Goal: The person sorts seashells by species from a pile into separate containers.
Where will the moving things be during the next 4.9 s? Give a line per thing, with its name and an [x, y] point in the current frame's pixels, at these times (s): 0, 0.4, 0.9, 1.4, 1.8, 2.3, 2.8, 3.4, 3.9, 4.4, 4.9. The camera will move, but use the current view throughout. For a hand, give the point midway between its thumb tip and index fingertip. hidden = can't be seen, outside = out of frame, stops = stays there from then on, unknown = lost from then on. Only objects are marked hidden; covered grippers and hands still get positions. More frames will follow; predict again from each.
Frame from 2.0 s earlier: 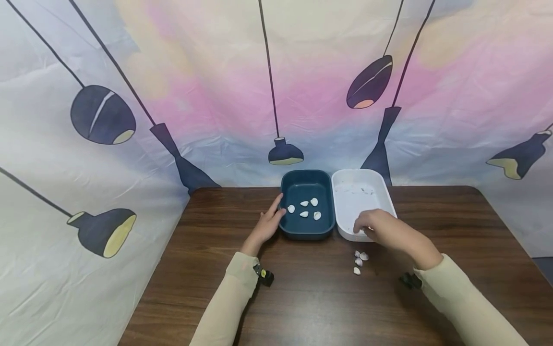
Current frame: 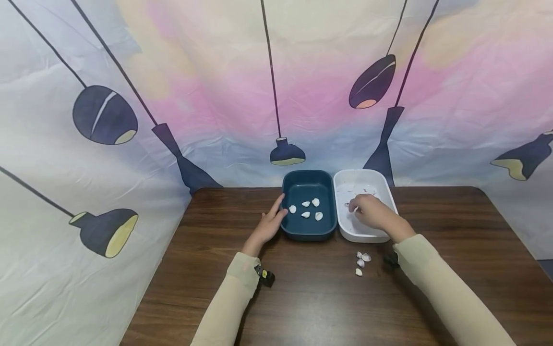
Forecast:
small pinkish-white seashell: [366, 258] [366, 258] [366, 258] [367, 258] [366, 257] [368, 255] [363, 249] [360, 236] [364, 220] [361, 211] [357, 204]
right hand: [348, 212] [355, 236] [359, 258] [358, 263] [358, 263] [360, 262] [354, 254] [351, 241] [352, 225] [352, 214] [348, 206]

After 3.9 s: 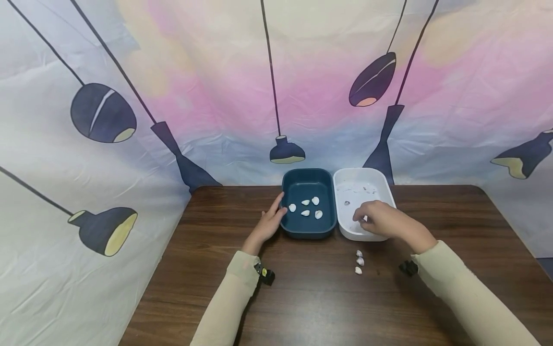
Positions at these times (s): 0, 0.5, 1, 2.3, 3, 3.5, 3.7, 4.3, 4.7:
small pinkish-white seashell: [364, 219] [361, 210] [357, 203] stops
round purple-white seashell: [360, 261] [360, 261] [360, 261] [360, 261] [361, 261] [361, 261] [361, 257] [364, 237] [366, 220]
right hand: [352, 224] [352, 213] [347, 205] [353, 260] [357, 267] [355, 266] [355, 262] [358, 240] [359, 225]

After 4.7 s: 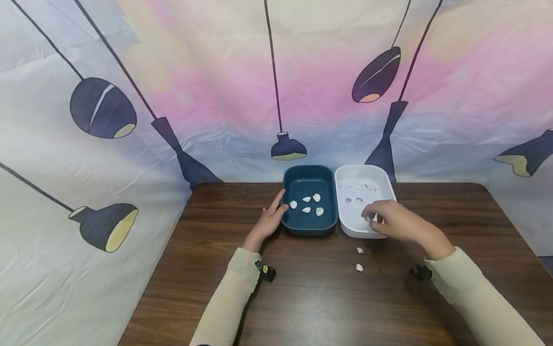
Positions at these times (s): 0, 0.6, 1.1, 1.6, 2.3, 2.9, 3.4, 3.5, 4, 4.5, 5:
round purple-white seashell: [368, 218] [373, 212] [372, 205] [371, 202] [369, 200] stops
right hand: [361, 222] [365, 215] [362, 210] [367, 207] unknown

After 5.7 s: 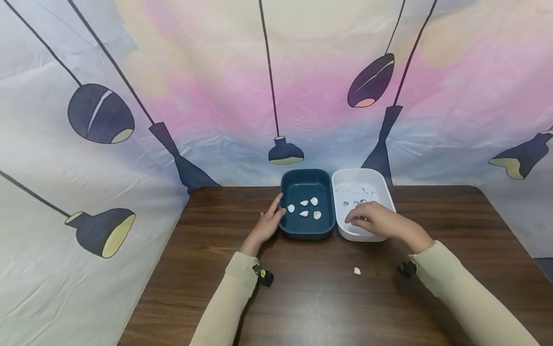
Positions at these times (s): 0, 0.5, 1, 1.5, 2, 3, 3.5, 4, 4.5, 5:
tiny purple-white seashell: [350, 222] [350, 215] [349, 209] stops
right hand: [344, 225] [342, 216] [342, 212] [341, 212] [340, 209] [348, 246] [350, 278] [349, 276] [348, 276] [347, 267]

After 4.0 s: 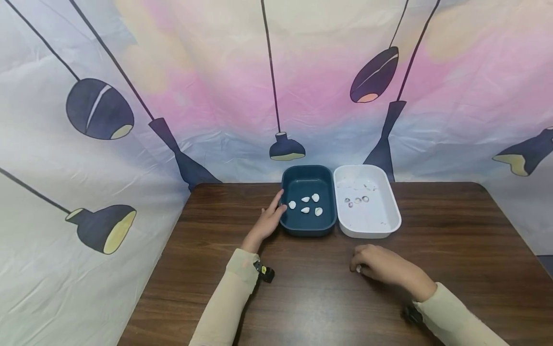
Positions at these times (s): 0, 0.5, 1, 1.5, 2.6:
small white seashell: [359, 268] [358, 267] [357, 263] [361, 236] [363, 205]
right hand: [350, 273] [350, 273] [348, 264] [353, 238] [356, 208]

